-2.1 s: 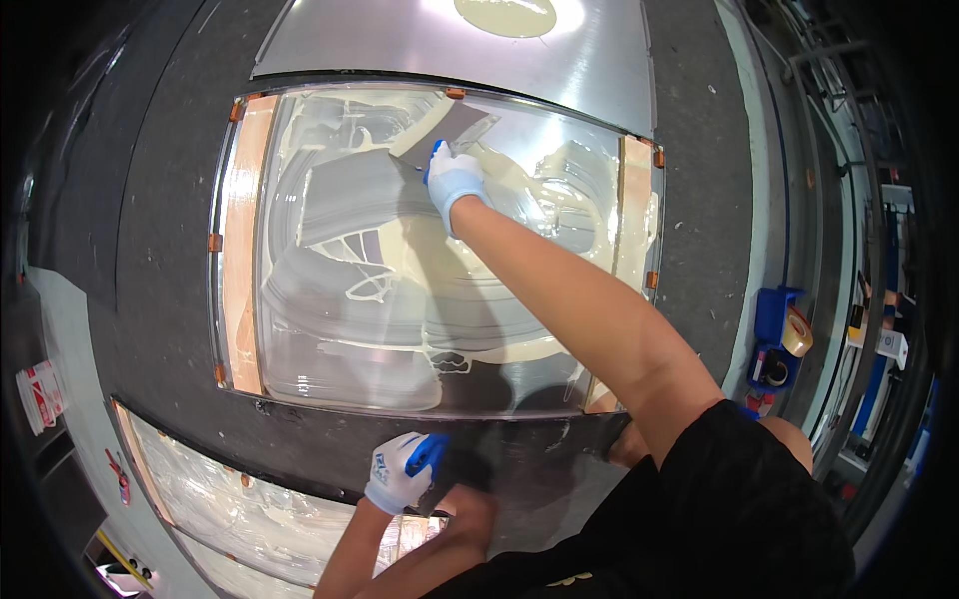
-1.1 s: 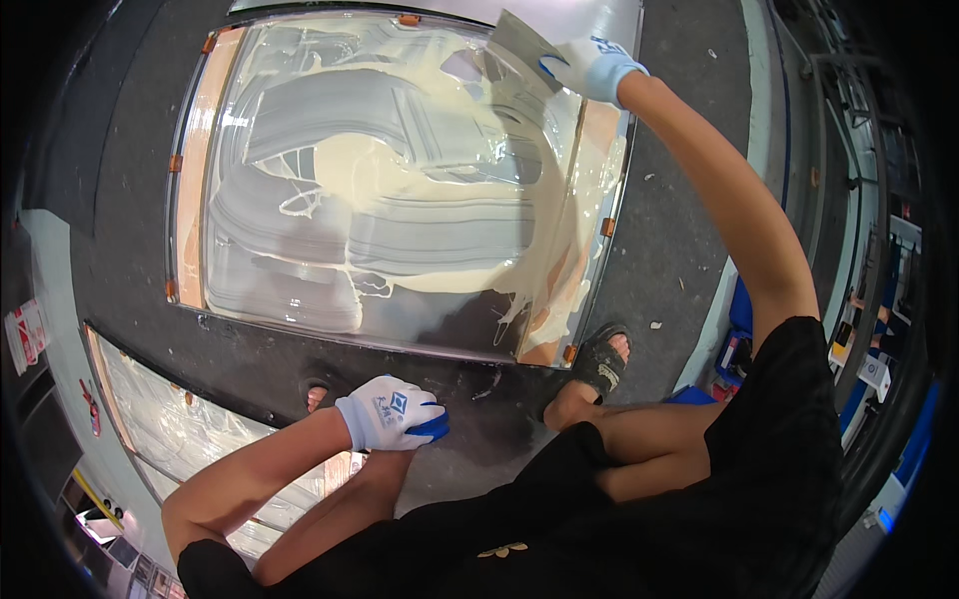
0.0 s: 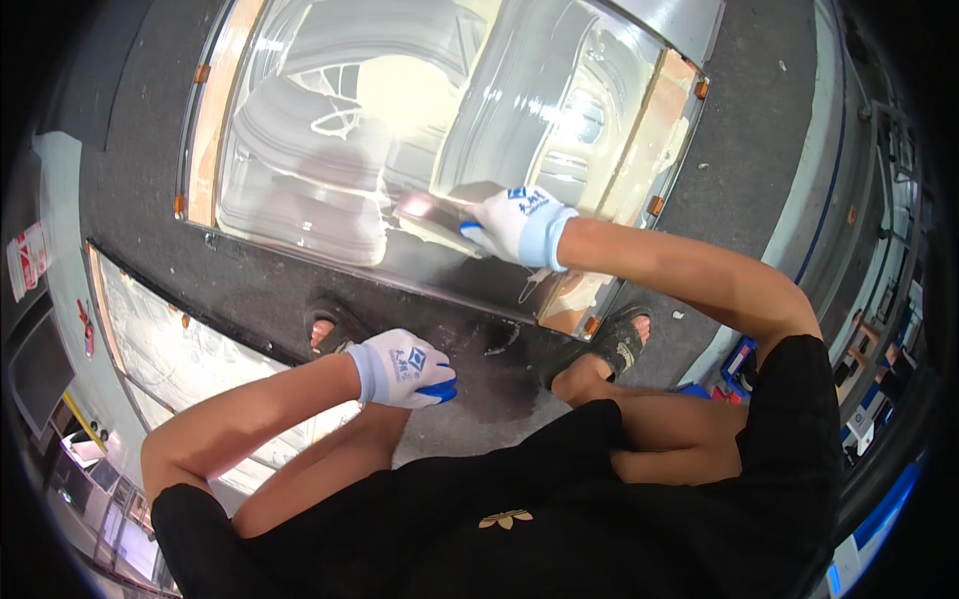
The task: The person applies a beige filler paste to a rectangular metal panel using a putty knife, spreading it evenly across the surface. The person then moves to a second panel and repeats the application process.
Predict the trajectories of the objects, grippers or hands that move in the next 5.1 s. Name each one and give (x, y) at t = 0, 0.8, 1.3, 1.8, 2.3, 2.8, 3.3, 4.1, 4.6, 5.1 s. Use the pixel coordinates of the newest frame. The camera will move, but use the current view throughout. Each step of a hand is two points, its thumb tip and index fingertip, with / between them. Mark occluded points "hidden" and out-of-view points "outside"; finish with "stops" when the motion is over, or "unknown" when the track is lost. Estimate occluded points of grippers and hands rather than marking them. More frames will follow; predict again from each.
wide metal putty knife: (441, 214) (481, 7) (586, 5) (669, 65) (644, 21) (632, 6) (626, 41) (549, 219) (529, 279) (523, 281)
left hand: (445, 396)/(431, 381) (434, 387)/(440, 366) (432, 382)/(445, 357) (431, 385)/(443, 358) (445, 375)/(443, 360) (442, 378)/(447, 359) (441, 376)/(443, 357) (422, 368)/(427, 346) (411, 349)/(408, 338) (405, 348)/(406, 334)
right hand: (471, 228)/(479, 222) (486, 33)/(508, 46) (592, 13)/(607, 36) (677, 75)/(675, 84) (679, 43)/(681, 39) (668, 39)/(659, 19) (654, 79)/(656, 70) (593, 261)/(595, 251) (564, 300)/(570, 293) (569, 282)/(569, 264)

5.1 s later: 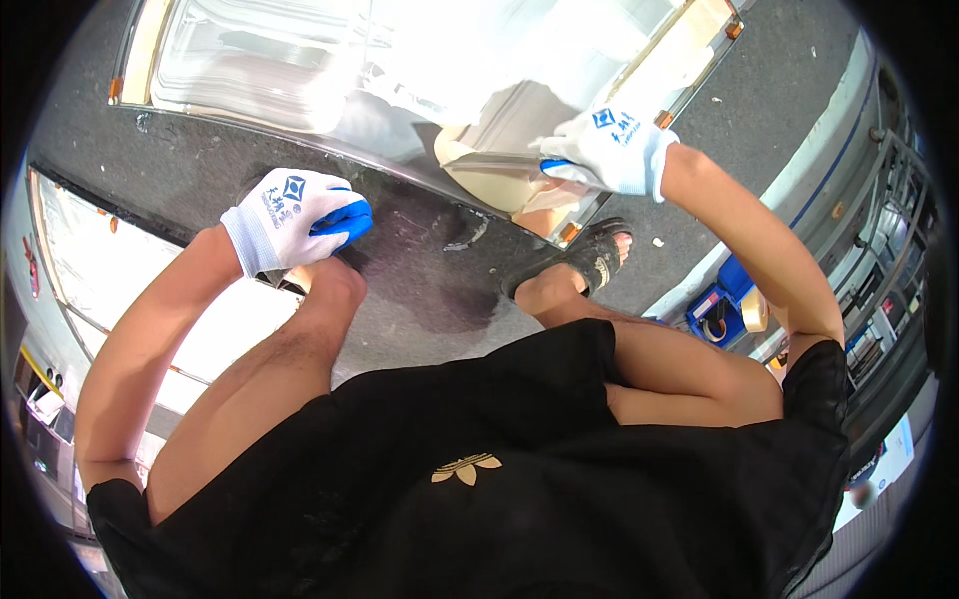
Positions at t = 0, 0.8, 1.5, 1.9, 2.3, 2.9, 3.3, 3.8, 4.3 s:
wide metal putty knife: (501, 163) (502, 115) (503, 121) (481, 179) (350, 130) (204, 82) (197, 22) outside outside
left hand: (348, 230)/(350, 213) (351, 234)/(351, 216) (343, 237)/(350, 217) (284, 171)/(300, 141) (226, 190)/(242, 184) (318, 221)/(326, 212) (381, 256)/(375, 270) (373, 252)/(376, 263) (368, 238)/(371, 252)
right hand: (557, 172)/(559, 153) (555, 144)/(535, 143) (550, 164)/(543, 161) (517, 149)/(511, 148) (379, 84)/(378, 78) (220, 39)/(228, 29) (210, 5)/outside unknown

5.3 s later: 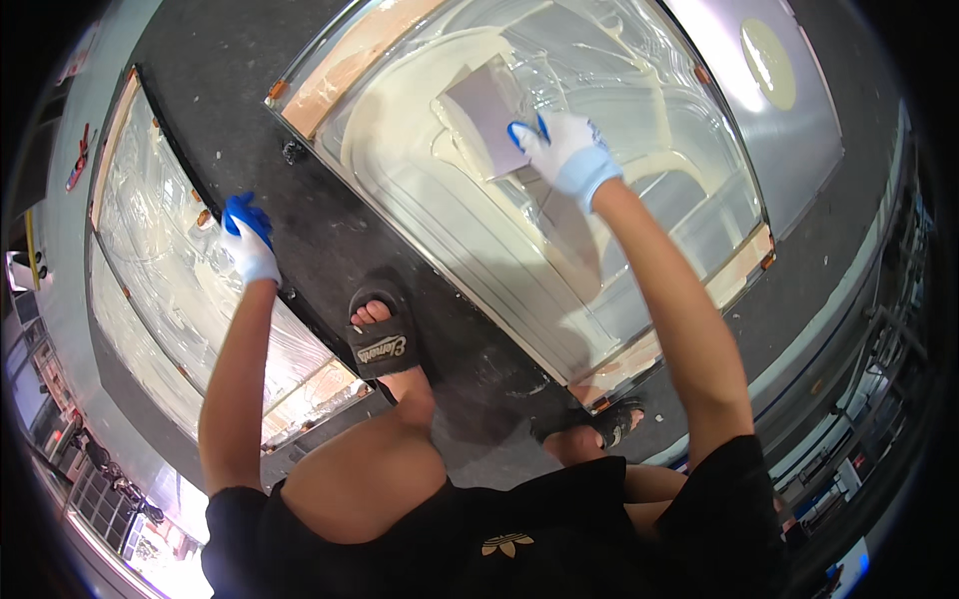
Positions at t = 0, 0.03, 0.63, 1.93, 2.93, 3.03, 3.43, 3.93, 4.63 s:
wide metal putty knife: (489, 120) (480, 123) (429, 67) (344, 57) (482, 77) (477, 69) (463, 68) (441, 108) (526, 165)
left hand: (242, 208)/(257, 202) (227, 196)/(241, 189) (272, 154)/(247, 149) (286, 167)/(252, 158) (282, 165)/(248, 160) (285, 162)/(250, 155) (283, 160)/(248, 154) (275, 158)/(241, 157) (260, 150)/(230, 155)
right hand: (520, 127)/(547, 136) (509, 133)/(536, 142) (444, 90)/(449, 124) (326, 80)/(332, 117) (477, 79)/(465, 124) (477, 68)/(464, 112) (456, 82)/(456, 122) (432, 120)/(438, 156) (529, 186)/(531, 216)

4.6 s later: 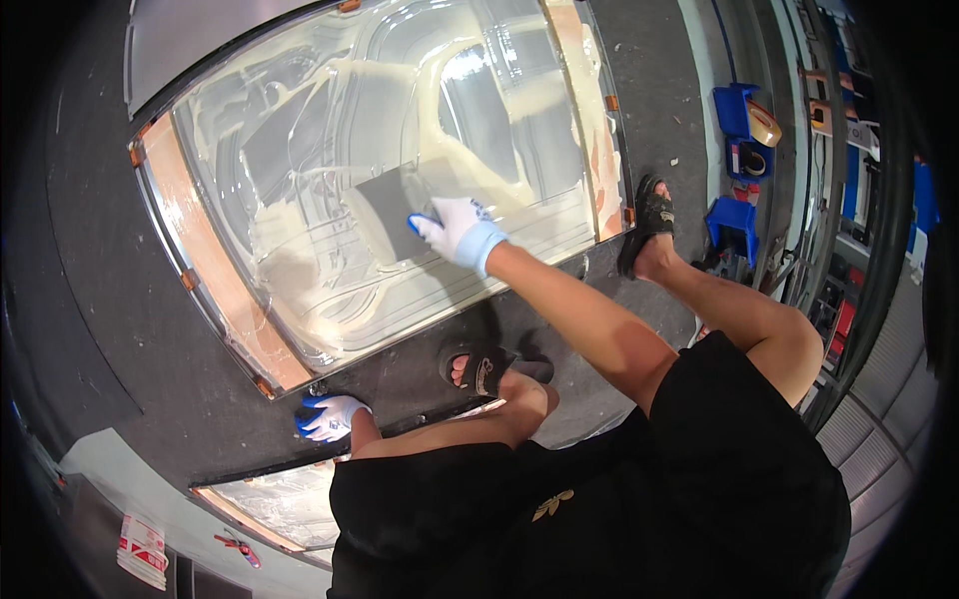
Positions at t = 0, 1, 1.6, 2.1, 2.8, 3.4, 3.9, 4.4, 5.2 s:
wide metal putty knife: (394, 214) (605, 190) (554, 23) outside (571, 77) (591, 169) (608, 219) (614, 239) (635, 153)
left hand: (304, 402)/(299, 426) (335, 438)/(330, 433) (521, 307)/(511, 301) (533, 308)/(521, 307) (533, 306)/(522, 305) unknown
right hand: (414, 222)/(439, 222) (629, 180)/(622, 174) (572, 18)/(556, 5) outside outside (630, 178)/(626, 173) (649, 220)/(641, 215) (649, 231)/(644, 227) (652, 166)/(655, 170)

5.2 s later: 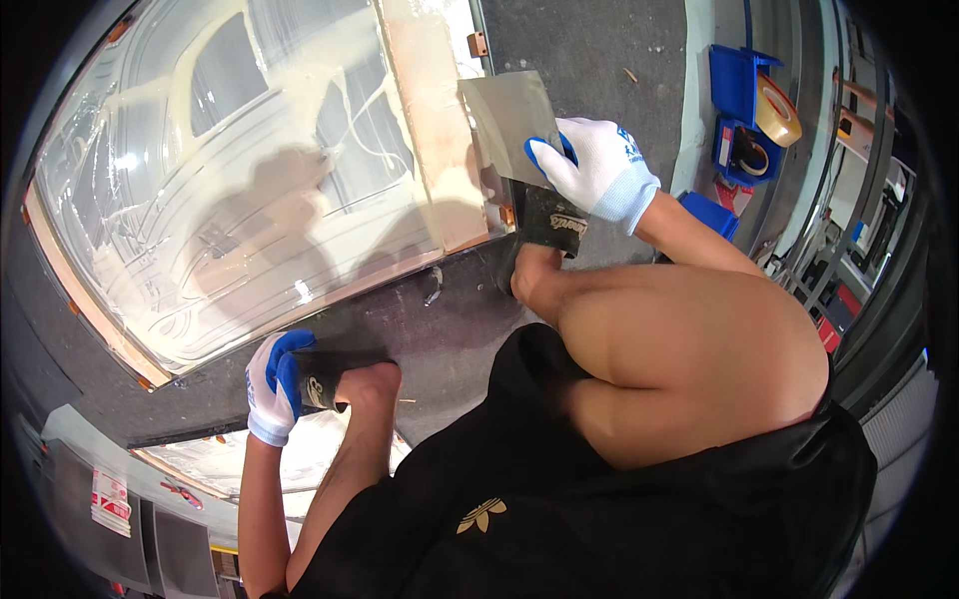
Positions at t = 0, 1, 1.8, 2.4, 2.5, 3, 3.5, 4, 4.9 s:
wide metal putty knife: (512, 126) (503, 125) outside outside outside outside outside outside (511, 181)
right hand: (535, 151)/(552, 154) (513, 143)/(540, 162) outside outside outside outside outside outside/(515, 14) (525, 214)/(555, 227)

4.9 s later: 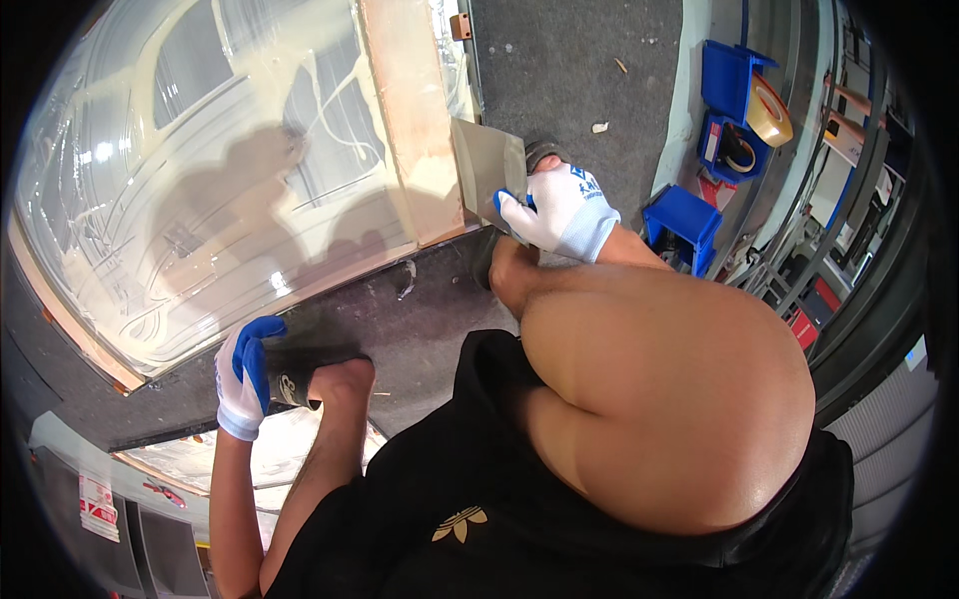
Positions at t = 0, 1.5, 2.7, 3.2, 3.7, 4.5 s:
wide metal putty knife: (490, 172) outside (499, 162) (429, 77) outside (333, 1)
left hand: (257, 341)/(271, 329) (267, 346)/(280, 336) (243, 339)/(258, 327) (199, 354)/(208, 341) (212, 354)/(221, 344) (293, 358)/(279, 370)
right hand: (504, 208)/(534, 221) outside (511, 185)/(546, 192) (473, 83)/(493, 72) outside outside

